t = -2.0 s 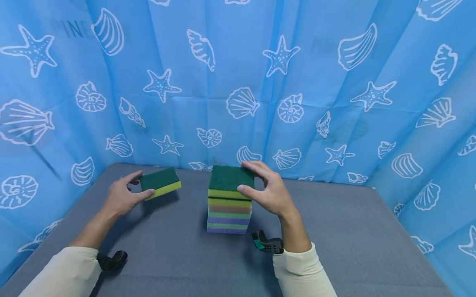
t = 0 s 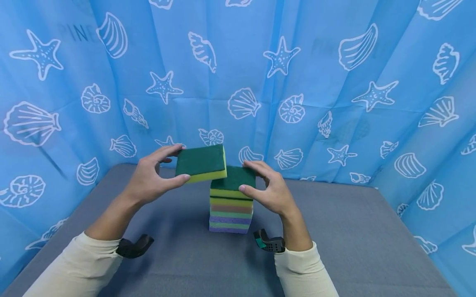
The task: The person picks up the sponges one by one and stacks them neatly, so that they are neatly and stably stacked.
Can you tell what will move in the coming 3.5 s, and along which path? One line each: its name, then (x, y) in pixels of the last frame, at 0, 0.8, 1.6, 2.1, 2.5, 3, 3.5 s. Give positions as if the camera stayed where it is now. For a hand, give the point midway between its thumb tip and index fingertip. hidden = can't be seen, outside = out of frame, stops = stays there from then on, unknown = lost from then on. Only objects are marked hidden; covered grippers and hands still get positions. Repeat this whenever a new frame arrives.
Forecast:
yellow sponge with green scouring top: (202, 163) (221, 166) (232, 170) stops
left hand: (191, 161) (212, 161) (223, 164) stops
right hand: (247, 174) (248, 174) (253, 168) stops

